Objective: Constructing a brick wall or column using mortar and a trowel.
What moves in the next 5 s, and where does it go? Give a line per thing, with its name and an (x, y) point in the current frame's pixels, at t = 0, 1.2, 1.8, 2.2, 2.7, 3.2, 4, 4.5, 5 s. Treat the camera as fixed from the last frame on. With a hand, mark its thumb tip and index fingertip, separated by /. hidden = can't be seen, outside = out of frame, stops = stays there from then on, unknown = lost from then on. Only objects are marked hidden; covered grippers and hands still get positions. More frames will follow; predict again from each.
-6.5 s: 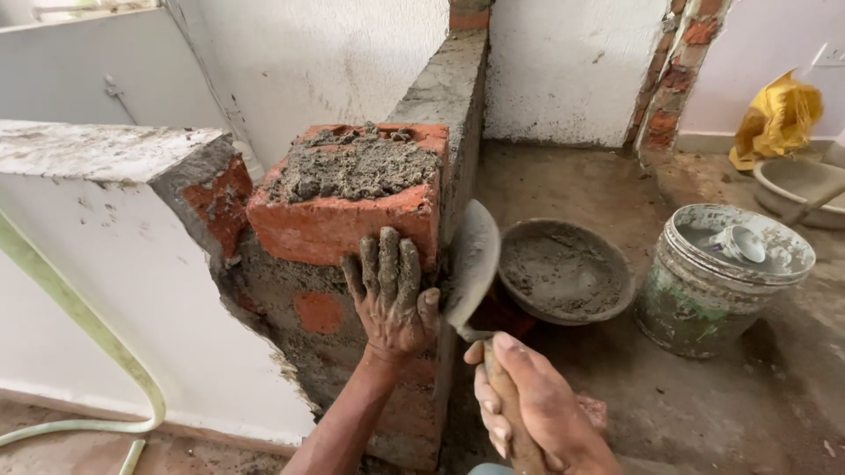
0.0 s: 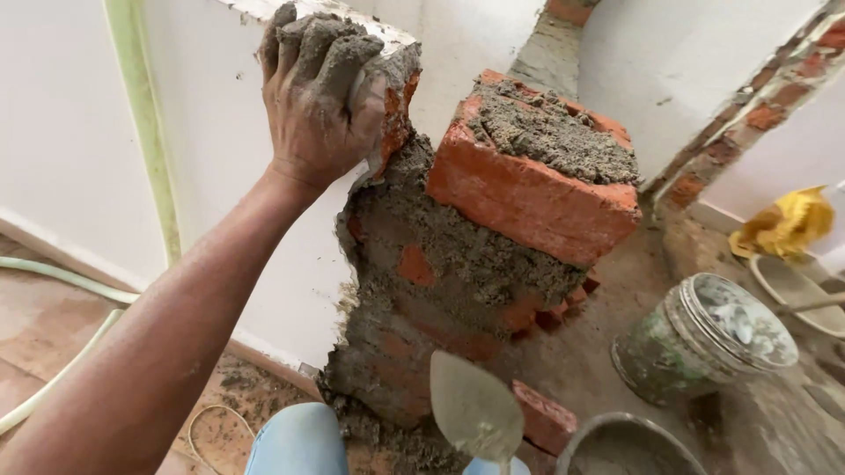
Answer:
steel trowel with wooden handle: hidden (636, 310) (589, 263) (634, 274) (582, 299) (632, 285) (560, 257) (655, 261) (549, 289)
left hand: (366, 81)/(371, 52) (368, 89)/(371, 65) (373, 90)/(373, 53) (373, 95)/(370, 67) (366, 90)/(373, 66) (352, 85)/(367, 41) (366, 92)/(361, 60) (361, 84)/(368, 58) (349, 74)/(363, 52)

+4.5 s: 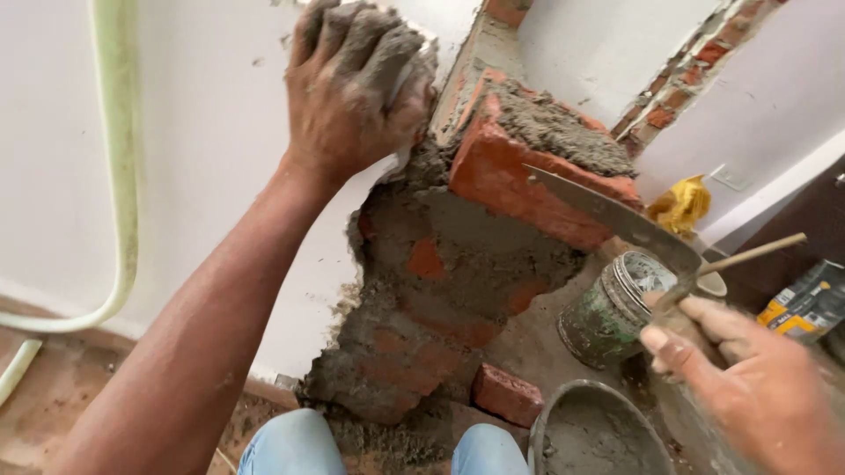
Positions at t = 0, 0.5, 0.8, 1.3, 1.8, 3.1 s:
steel trowel with wooden handle: (650, 239) (564, 270) (513, 288) (490, 221) (407, 333) (513, 255)
left hand: (401, 74)/(412, 47) (382, 63)/(398, 41) (386, 66)/(391, 51) (359, 71)/(369, 57) (383, 64)/(393, 48) (390, 76)/(410, 34)

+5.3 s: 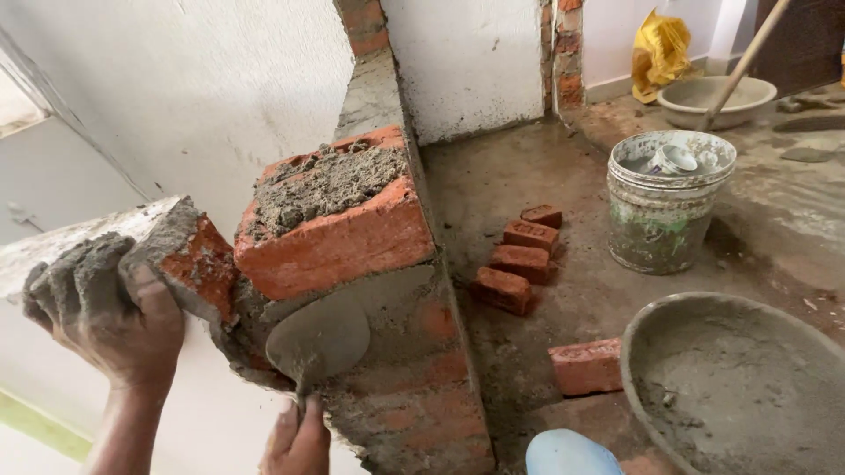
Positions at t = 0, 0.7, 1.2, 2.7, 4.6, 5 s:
steel trowel with wooden handle: hidden (688, 395) hidden (488, 352) (483, 387) (443, 297)

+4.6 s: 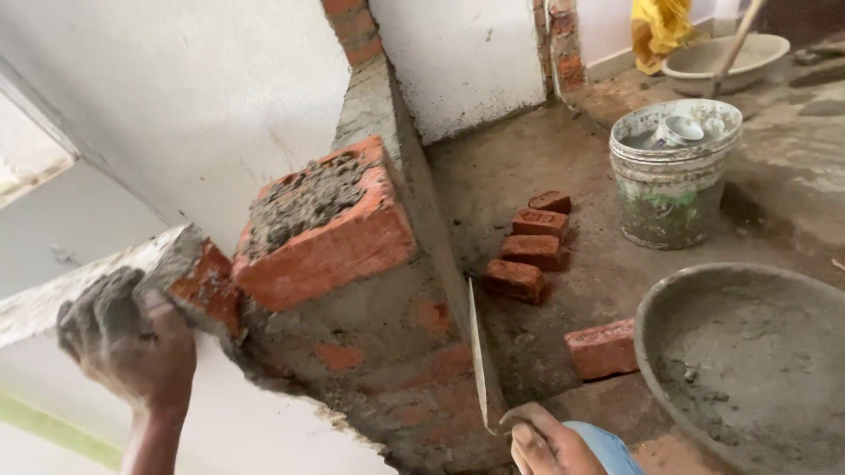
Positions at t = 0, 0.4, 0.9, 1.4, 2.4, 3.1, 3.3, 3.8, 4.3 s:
steel trowel with wooden handle: (482, 376) (432, 294) (402, 203) (454, 307) (507, 330) (386, 346) (371, 348) (339, 370) (409, 418)
left hand: (138, 312)/(141, 296) (137, 327)/(135, 306) (137, 319)/(131, 301) (127, 324)/(126, 305) (138, 315)/(140, 310) (153, 315)/(147, 300) (155, 317)/(148, 301) (156, 315)/(148, 302) (165, 313)/(144, 289)
right hand: (516, 417)/(503, 424) (469, 331)/(470, 350) (439, 238)/(444, 241) (474, 330)/(482, 354) (501, 381)/(502, 387) (366, 409)/(362, 417) (348, 415)/(350, 416) outside/(352, 473) (448, 461)/(467, 447)

